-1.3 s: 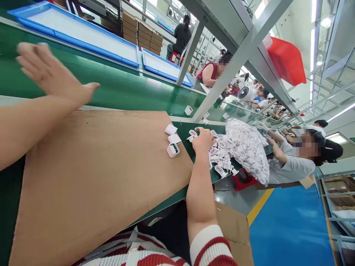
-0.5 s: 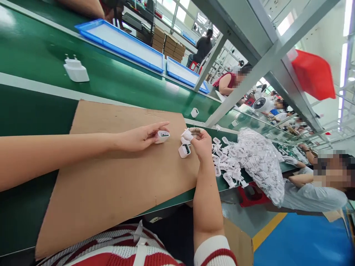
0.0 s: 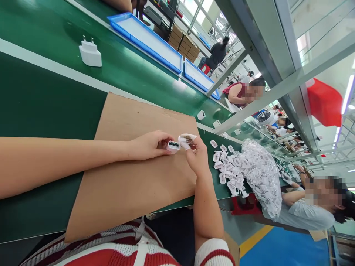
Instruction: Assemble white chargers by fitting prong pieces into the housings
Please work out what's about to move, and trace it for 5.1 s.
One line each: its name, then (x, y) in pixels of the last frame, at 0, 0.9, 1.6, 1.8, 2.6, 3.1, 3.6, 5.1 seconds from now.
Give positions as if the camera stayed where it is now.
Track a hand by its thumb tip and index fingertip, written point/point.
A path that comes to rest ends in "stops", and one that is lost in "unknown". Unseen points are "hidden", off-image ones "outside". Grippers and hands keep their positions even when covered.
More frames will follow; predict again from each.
white charger housing: (173, 146) (168, 146) (168, 146) (168, 145) (172, 145) (133, 76) (45, 34) (45, 34)
white charger housing: (201, 115) (201, 115) (201, 115) (201, 115) (201, 115) (201, 115) (159, 95) (168, 142)
white prong piece: (184, 142) (167, 141) (162, 140) (162, 137) (173, 142) (132, 70) outside outside
white prong piece: hidden hidden hidden hidden hidden (216, 145) (219, 139) (172, 139)
left hand: (173, 153)/(176, 141) (173, 150)/(167, 149) (171, 150)/(166, 149) (172, 150)/(167, 149) (175, 151)/(167, 149) (133, 82)/(122, 77) (156, 99)/(159, 89) (173, 149)/(168, 146)
right hand: (182, 142)/(181, 137) (184, 148)/(173, 142) (182, 147)/(171, 144) (186, 146)/(174, 141) (181, 147)/(172, 137) (212, 145)/(214, 140) (213, 141)/(217, 137) (179, 143)/(173, 135)

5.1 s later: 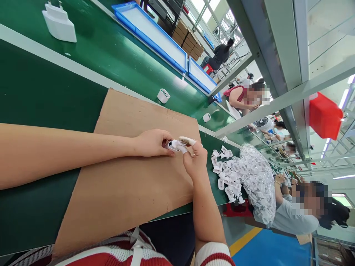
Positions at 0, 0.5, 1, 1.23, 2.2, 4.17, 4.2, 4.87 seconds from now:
white charger housing: (172, 146) (172, 147) (180, 108) (173, 89) (127, 57) stops
white charger housing: (163, 95) (163, 95) (163, 95) (163, 95) (193, 150) (190, 146) (191, 143) (100, 55)
white charger housing: (207, 117) (207, 117) (207, 117) (207, 117) (207, 117) (207, 117) (207, 117) (196, 119)
white prong piece: (179, 146) (176, 147) (181, 104) (174, 85) (126, 43) stops
white prong piece: hidden hidden hidden (218, 153) (210, 149) (195, 143) (194, 138) (190, 95)
left hand: (176, 154)/(171, 149) (177, 154)/(169, 149) (176, 112)/(169, 109) (181, 92)/(164, 94) (181, 153)/(185, 140) (182, 147)/(178, 141) (183, 143)/(179, 137) (174, 90)/(160, 64)
right hand: (182, 148)/(177, 139) (182, 151)/(173, 140) (218, 151)/(219, 145) (216, 155)/(214, 148) (196, 142)/(197, 137) (195, 141)/(200, 132) (202, 142)/(207, 134) (222, 149)/(225, 144)

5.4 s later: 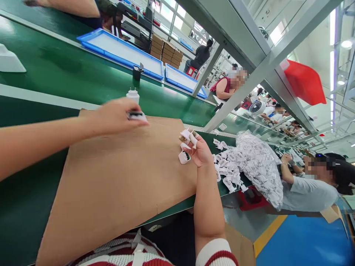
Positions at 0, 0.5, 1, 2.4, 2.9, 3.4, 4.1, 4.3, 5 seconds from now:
white charger housing: (138, 117) (157, 146) (154, 145) (143, 145) (142, 146) (154, 129) (117, 84) outside outside
white charger housing: hidden hidden hidden (191, 118) (191, 118) (191, 118) (191, 118) (191, 118) (185, 112)
white prong piece: (187, 136) (172, 136) (164, 138) (144, 142) (146, 144) (155, 124) (114, 81) (109, 79) (92, 72)
white prong piece: hidden hidden hidden hidden hidden hidden hidden (203, 145) (196, 134)
left hand: (151, 121)/(137, 115) (162, 153)/(158, 148) (160, 153)/(162, 147) (160, 152)/(155, 152) (161, 152)/(156, 152) (160, 136)/(157, 130) (119, 96)/(110, 90) unknown
right hand: (188, 136)/(188, 132) (179, 137)/(182, 137) (174, 139)/(176, 137) (166, 145)/(158, 142) (166, 145)/(161, 142) (197, 139)/(202, 132) (203, 151)/(206, 147) (206, 148)/(204, 142) (192, 138)/(197, 130)

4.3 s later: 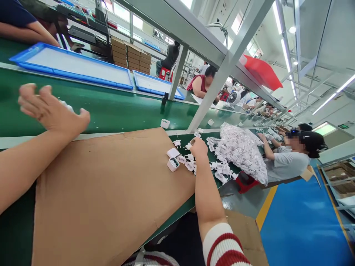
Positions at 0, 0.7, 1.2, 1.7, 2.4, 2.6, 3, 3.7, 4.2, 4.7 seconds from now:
white charger housing: (165, 123) (162, 120) (136, 165) (125, 165) (132, 168) (129, 169) (125, 168) (124, 168) (124, 169) (135, 167)
white prong piece: (63, 107) (37, 107) (37, 107) (37, 107) (37, 107) (37, 107) hidden hidden hidden hidden
white prong piece: (189, 146) (185, 139) (156, 162) (145, 165) (137, 163) (126, 168) (120, 169) (114, 169) (125, 168) (136, 164)
right hand: (193, 149)/(189, 143) (176, 143)/(179, 134) (165, 164)/(153, 164) (158, 163)/(154, 158) (150, 154)/(153, 148) (144, 160)/(144, 154) (141, 162)/(139, 159) (141, 161)/(138, 158) (146, 162)/(141, 156) (149, 164)/(143, 159)

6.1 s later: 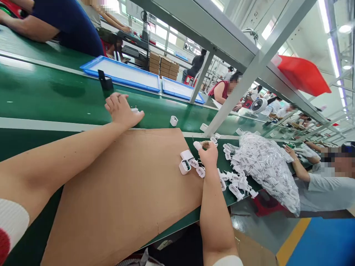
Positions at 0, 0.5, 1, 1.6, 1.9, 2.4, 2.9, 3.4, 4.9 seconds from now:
white charger housing: (174, 120) (178, 121) (158, 160) (143, 160) (138, 162) (141, 163) (153, 131) (74, 111) (74, 111)
white charger housing: (204, 127) (204, 127) (204, 127) (204, 127) (204, 127) (204, 127) (204, 127) (204, 127) (140, 165)
white prong piece: (132, 109) (121, 109) (121, 109) (121, 109) (121, 109) (121, 109) hidden hidden hidden
white prong piece: (198, 146) (196, 143) (175, 153) (160, 158) (159, 159) (159, 158) (154, 126) (136, 109) (136, 109)
white prong piece: hidden hidden hidden hidden hidden hidden hidden (205, 146) (159, 158)
left hand: (152, 110)/(137, 109) (180, 128)/(173, 120) (168, 169)/(164, 159) (164, 166)/(159, 164) (164, 166)/(158, 165) (165, 166)/(156, 166) (160, 136)/(154, 134) (169, 119)/(155, 108) (148, 170)/(143, 170)
right hand: (197, 144)/(201, 144) (193, 142)/(195, 141) (171, 152)/(175, 146) (167, 160)/(163, 151) (170, 162)/(162, 156) (170, 162)/(161, 156) (203, 157)/(199, 147) (203, 150)/(203, 145) (156, 162)/(148, 161)

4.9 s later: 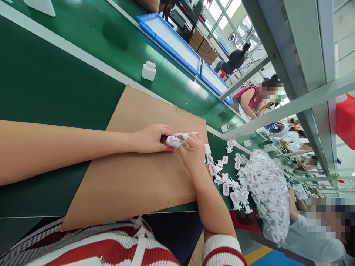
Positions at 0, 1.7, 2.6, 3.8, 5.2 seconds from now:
white charger housing: (170, 141) hidden (140, 73) stops
white charger housing: (225, 128) (225, 128) (221, 121) (181, 140) (193, 117)
white prong piece: (175, 140) hidden (142, 66) (142, 66) hidden
white prong piece: hidden (223, 155) (231, 149) (185, 139) (184, 109)
right hand: (181, 144)/(174, 140) (224, 160)/(226, 156) (231, 148)/(227, 146) (184, 139)/(184, 132) (218, 157)/(218, 150)

